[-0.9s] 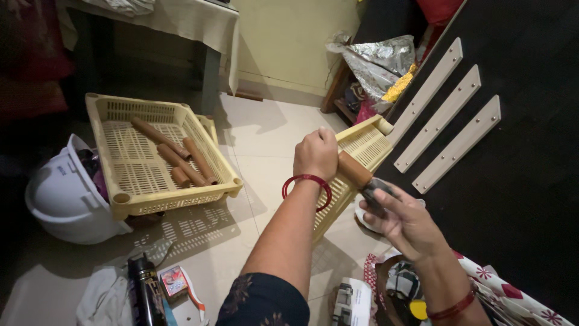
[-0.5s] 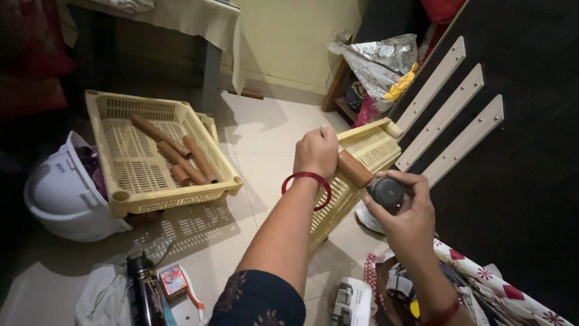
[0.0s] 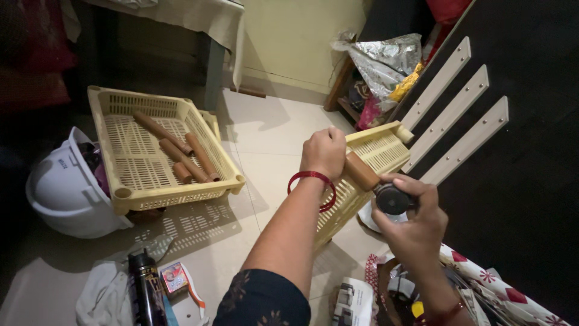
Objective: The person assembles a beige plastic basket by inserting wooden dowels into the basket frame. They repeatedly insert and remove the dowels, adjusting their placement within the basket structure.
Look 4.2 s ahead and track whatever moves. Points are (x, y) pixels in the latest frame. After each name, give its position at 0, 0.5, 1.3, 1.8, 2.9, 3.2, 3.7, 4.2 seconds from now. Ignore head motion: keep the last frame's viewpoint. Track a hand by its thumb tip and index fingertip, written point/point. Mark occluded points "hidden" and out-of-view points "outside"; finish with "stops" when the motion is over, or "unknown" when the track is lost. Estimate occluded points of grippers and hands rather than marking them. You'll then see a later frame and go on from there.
beige plastic basket tray: (355, 181) (355, 190) (376, 184) (371, 180) (371, 176) (371, 180) (349, 197) (324, 182)
brown dowel leg with black caster wheel: (373, 181) (373, 180) (365, 196) (378, 189) (376, 190) (380, 190) (358, 181) (358, 176)
left hand: (333, 125)/(337, 140) (335, 124)/(336, 138) (355, 150)/(356, 129) (355, 150)/(356, 132) (355, 150)/(354, 132) (357, 151)/(356, 132) (337, 136)/(333, 127) (336, 144)/(326, 160)
right hand: (372, 202)/(397, 182) (372, 201)/(391, 180) (379, 185)/(362, 197) (369, 195)/(383, 185) (375, 189)/(374, 189) (378, 193)/(375, 187) (358, 184)/(378, 162) (348, 194)/(374, 167)

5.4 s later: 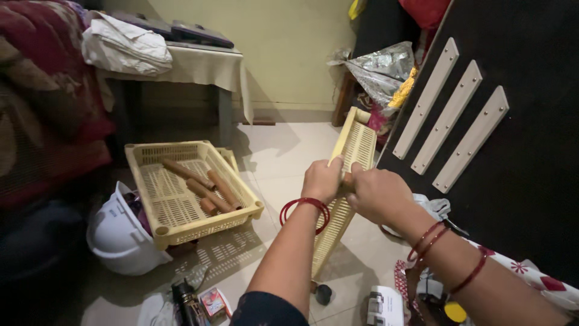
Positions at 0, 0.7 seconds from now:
beige plastic basket tray: (344, 190) (335, 163)
right hand: (351, 196)/(359, 180) (348, 186)/(349, 164)

